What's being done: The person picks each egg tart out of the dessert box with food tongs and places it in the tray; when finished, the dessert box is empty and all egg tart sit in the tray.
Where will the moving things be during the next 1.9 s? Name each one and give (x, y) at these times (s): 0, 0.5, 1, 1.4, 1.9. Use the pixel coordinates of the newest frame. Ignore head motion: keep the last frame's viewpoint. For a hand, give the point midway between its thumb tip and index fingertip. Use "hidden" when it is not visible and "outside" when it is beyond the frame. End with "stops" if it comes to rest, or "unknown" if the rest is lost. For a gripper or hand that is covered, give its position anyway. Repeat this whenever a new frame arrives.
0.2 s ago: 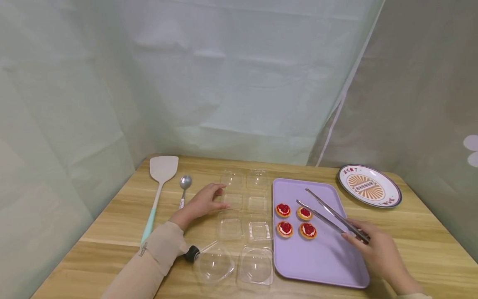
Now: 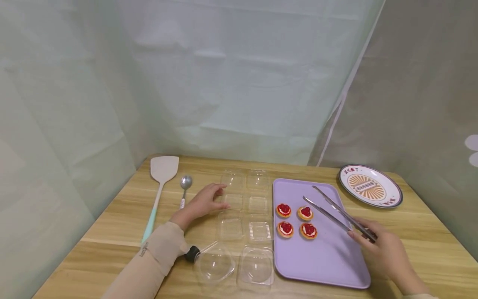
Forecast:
metal food tongs: (342, 216) (360, 219) (371, 224) (378, 226) (381, 230)
right hand: (343, 227) (360, 231) (372, 236) (381, 238) (385, 241)

